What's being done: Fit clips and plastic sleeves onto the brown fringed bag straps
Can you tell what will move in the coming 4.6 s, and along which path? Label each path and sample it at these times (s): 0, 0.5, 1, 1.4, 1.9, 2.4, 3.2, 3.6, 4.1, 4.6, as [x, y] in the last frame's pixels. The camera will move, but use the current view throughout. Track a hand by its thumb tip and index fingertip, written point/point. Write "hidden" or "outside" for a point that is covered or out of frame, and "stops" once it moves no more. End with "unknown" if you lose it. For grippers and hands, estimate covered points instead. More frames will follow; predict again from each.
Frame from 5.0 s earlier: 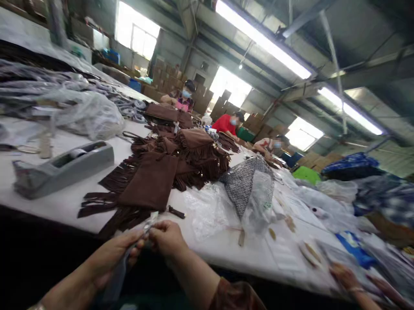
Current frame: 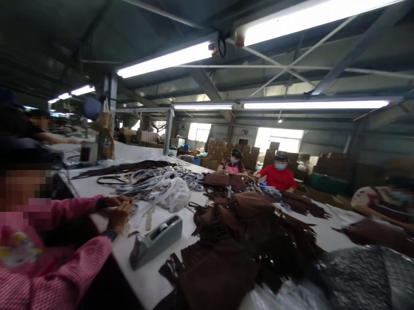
brown fringed bag with strap: [217, 274] [217, 274] [213, 277] [218, 283] [218, 284] [219, 285] [217, 286] [216, 285] [217, 288] [215, 290]
left hand: [168, 229]/[170, 234] [137, 196]/[142, 204] outside outside outside outside outside outside outside outside

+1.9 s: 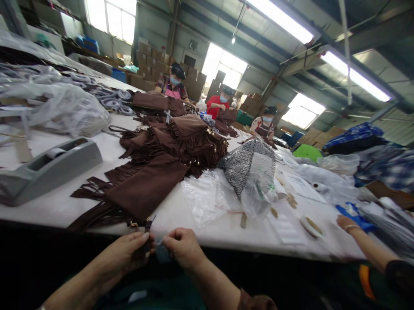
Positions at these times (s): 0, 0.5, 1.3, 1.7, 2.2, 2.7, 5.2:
translucent plastic sleeve: [162, 250] [160, 258] [154, 254] [160, 252] [158, 253] [156, 255] hidden
left hand: [154, 236]/[154, 239] [156, 233]/[151, 244] [155, 239]/[151, 246] [155, 236]/[150, 245] [158, 240]/[149, 251] [158, 240]/[148, 252] unknown
right hand: [163, 240]/[166, 245] [161, 256]/[164, 260] [158, 250]/[160, 258] [166, 244]/[164, 249] [159, 240]/[158, 246] [156, 239]/[159, 249] unknown

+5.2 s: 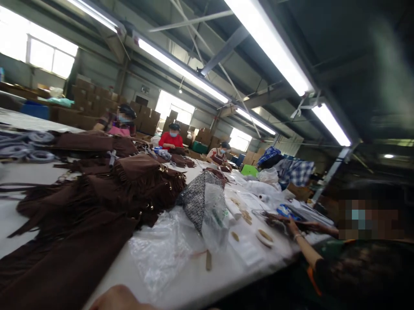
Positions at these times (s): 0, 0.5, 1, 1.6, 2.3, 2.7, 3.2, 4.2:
brown fringed bag with strap: hidden hidden [58, 295] [66, 276] [65, 277] [63, 277] [64, 278] [61, 282]

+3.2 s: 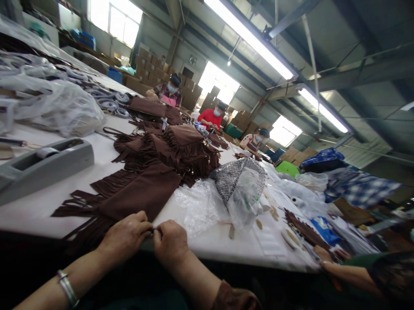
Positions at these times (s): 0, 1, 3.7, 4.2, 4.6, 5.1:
translucent plastic sleeve: [154, 230] [152, 229] hidden hidden hidden [144, 241]
small clear plastic packet: hidden hidden [127, 195] [35, 205] hidden hidden
right hand: [157, 233]/[157, 234] [154, 234]/[156, 231] [142, 192]/[146, 178] [66, 188]/[84, 173] [114, 196]/[114, 186] [148, 236]/[144, 231]

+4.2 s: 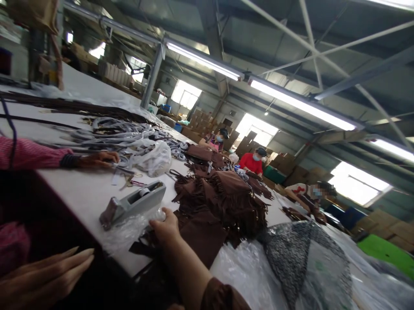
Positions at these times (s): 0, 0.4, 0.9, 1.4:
right hand: [150, 223]/[160, 209] [179, 241]/[179, 230] [203, 309]/[198, 298] [209, 307]/[205, 307]

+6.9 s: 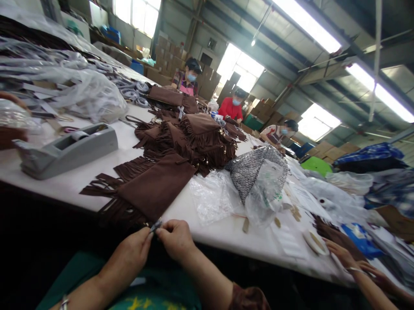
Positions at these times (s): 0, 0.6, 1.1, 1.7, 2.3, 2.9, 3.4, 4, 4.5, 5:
translucent plastic sleeve: [155, 227] [152, 230] [152, 230] [155, 227] [158, 225] [160, 227] [160, 230] [162, 232] [157, 244] [156, 244]
left hand: [152, 233]/[153, 242] [152, 233]/[154, 241] [151, 233]/[153, 241] [152, 233]/[154, 239] [150, 236]/[153, 222] [155, 232]/[155, 236] [155, 236]/[153, 239] [160, 236]/[155, 251] [158, 239]/[152, 253] [157, 233]/[153, 241]
right hand: [159, 231]/[157, 236] [156, 230]/[151, 229] [154, 230]/[149, 228] [156, 234]/[161, 209] [159, 234]/[162, 211] [161, 237]/[163, 214] [161, 238]/[164, 217] [160, 237]/[167, 225] [158, 237]/[156, 242] [155, 242]/[155, 250]

